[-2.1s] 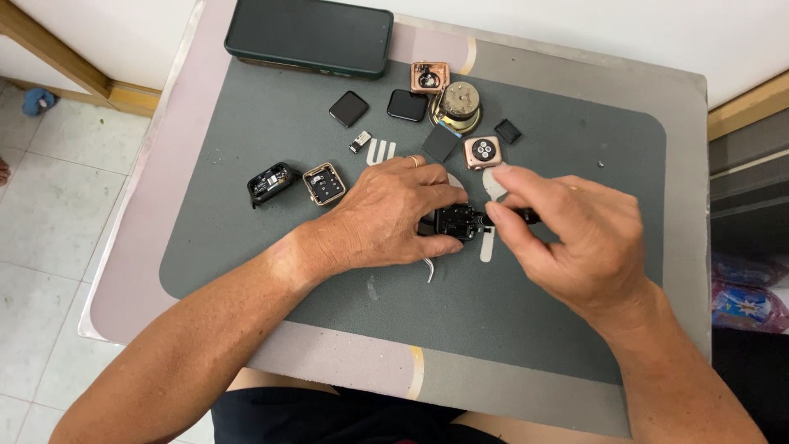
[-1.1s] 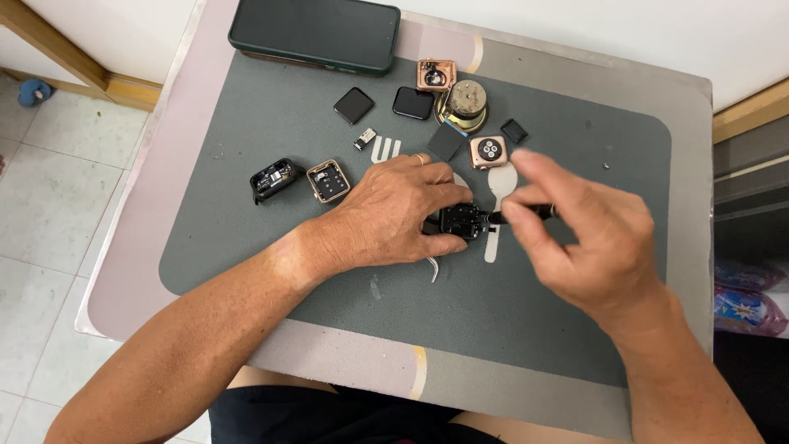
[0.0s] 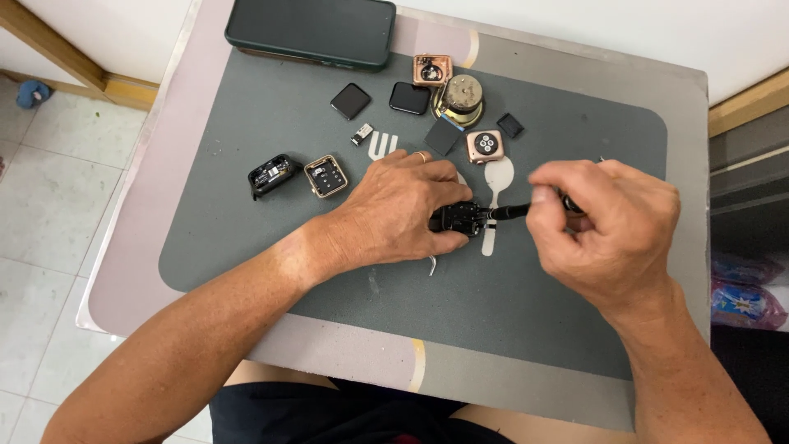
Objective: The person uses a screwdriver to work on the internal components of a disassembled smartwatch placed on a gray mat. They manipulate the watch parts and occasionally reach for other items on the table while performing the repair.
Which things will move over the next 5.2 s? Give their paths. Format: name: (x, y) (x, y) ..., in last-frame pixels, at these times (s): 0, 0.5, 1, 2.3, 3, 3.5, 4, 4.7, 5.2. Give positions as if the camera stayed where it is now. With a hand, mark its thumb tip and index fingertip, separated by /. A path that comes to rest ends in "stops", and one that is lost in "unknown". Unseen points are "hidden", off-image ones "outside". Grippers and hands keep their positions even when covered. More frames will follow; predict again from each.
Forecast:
black precision screwdriver: (525, 210) (530, 210) (545, 214) (531, 208) (536, 208) (533, 209) stops
left hand: (462, 237)/(467, 196) (465, 241)/(468, 197) (464, 242)/(468, 201) (465, 239)/(467, 194) (466, 242)/(469, 196) (460, 237)/(471, 192) (458, 240)/(471, 194) (461, 244)/(500, 176) (461, 239)/(473, 187)
right hand: (551, 181)/(534, 184) (507, 197)/(511, 167) (524, 192)/(539, 214) (514, 192)/(519, 157) (518, 195)/(520, 159) (516, 195)/(523, 159) (520, 197)/(519, 157) (531, 208)/(517, 160) (526, 200)/(517, 154)

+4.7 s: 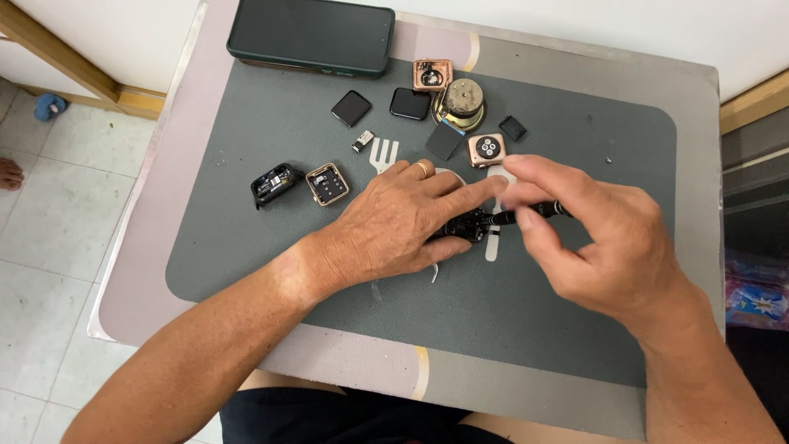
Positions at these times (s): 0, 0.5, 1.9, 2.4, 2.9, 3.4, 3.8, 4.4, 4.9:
left hand: (464, 248)/(500, 180) (463, 244)/(474, 191) (470, 252)/(473, 202) (471, 254)/(474, 204) (470, 253)/(479, 203) (470, 251)/(478, 198) (469, 251)/(478, 206) stops
right hand: (532, 212)/(516, 164) (526, 204)/(515, 159) (527, 204)/(527, 155) (518, 201)/(526, 160) (529, 203)/(529, 156) (522, 212)/(513, 169) (513, 202)/(513, 176) (513, 201)/(515, 170) (505, 216)/(507, 173)

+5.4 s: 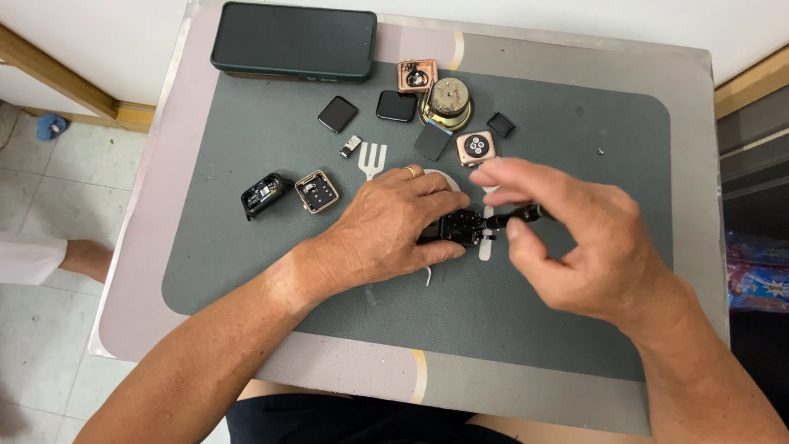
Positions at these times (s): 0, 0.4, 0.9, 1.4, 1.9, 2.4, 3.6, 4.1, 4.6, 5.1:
black precision screwdriver: (513, 217) (517, 217) (526, 210) (508, 220) (525, 212) (517, 217) (515, 222) (532, 216) (516, 220) (519, 220)
right hand: (519, 213)/(492, 168) (515, 210)/(499, 163) (507, 204)/(505, 163) (508, 228)/(488, 175) (517, 202)/(501, 169) (503, 209)/(496, 165) (519, 212)/(500, 183) (512, 194)/(519, 189) (532, 209)/(509, 178) (519, 202)/(503, 171)

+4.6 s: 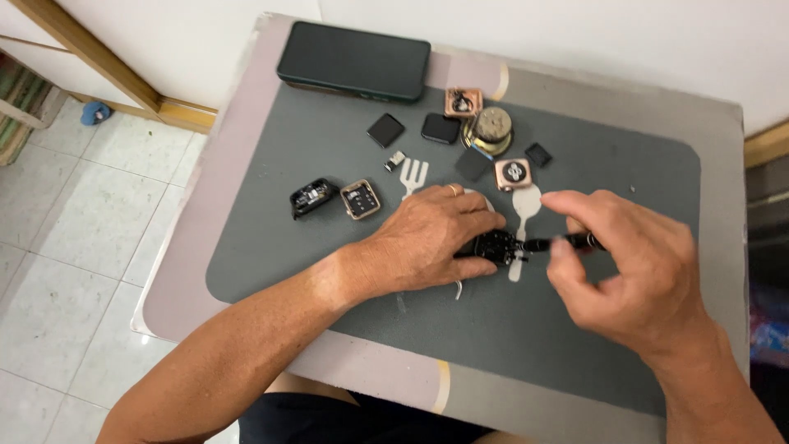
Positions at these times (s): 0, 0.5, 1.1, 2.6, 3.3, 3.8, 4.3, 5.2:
black precision screwdriver: (555, 244) (560, 244) (562, 239) (559, 238) (575, 239) (554, 243) (567, 236) (550, 243)
left hand: (492, 271)/(502, 222) (493, 272)/(502, 224) (493, 271)/(502, 222) (490, 268)/(528, 209) (500, 267)/(528, 208) (497, 264)/(523, 218) (492, 262)/(501, 220) (485, 264)/(498, 220)
right hand: (570, 235)/(553, 204) (559, 227)/(549, 197) (558, 226)/(558, 183) (568, 245)/(544, 195) (578, 244)/(557, 190) (565, 250)/(540, 206) (553, 228)/(551, 199) (543, 231)/(541, 203)

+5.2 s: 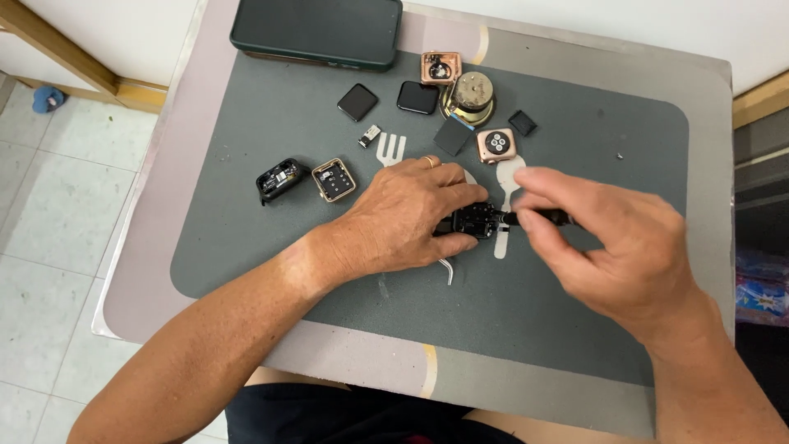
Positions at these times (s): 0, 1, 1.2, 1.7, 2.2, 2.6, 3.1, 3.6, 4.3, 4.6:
black precision screwdriver: (540, 217) (553, 216) (537, 217) (556, 217) (543, 214) (545, 218) (541, 216) (544, 214) stops
right hand: (532, 204)/(530, 173) (532, 196)/(531, 174) (533, 206)/(527, 169) (524, 198)/(548, 195) (545, 203)/(534, 173) (525, 197)/(534, 174) (546, 204)/(534, 168) (536, 202)/(536, 164) (543, 195)/(531, 174) (529, 195)/(539, 172)

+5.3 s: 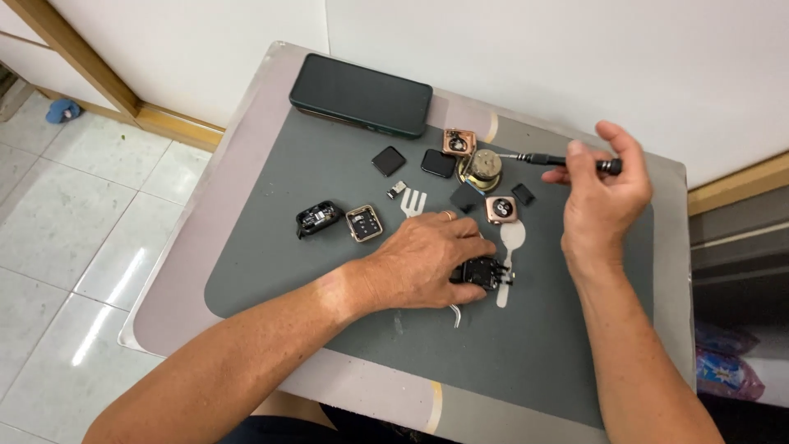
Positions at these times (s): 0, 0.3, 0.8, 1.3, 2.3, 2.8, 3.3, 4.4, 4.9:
black precision screwdriver: (557, 160) (548, 158) (554, 159) (563, 230) (573, 243) (562, 244) (562, 245) (551, 252) (547, 273)
left hand: (481, 292)/(492, 248) (483, 295)/(494, 249) (486, 296)/(492, 253) (484, 253)/(490, 224) (475, 198)/(470, 231) (478, 202)/(466, 243) (481, 203)/(468, 244) (462, 197)/(471, 235) (468, 290)/(478, 246)
right hand: (579, 143)/(598, 126) (565, 141)/(583, 125) (573, 147)/(587, 134) (582, 212)/(603, 189) (597, 235)/(632, 209) (586, 238)/(622, 211) (581, 237)/(618, 212) (563, 245)/(599, 225) (540, 255)/(554, 233)

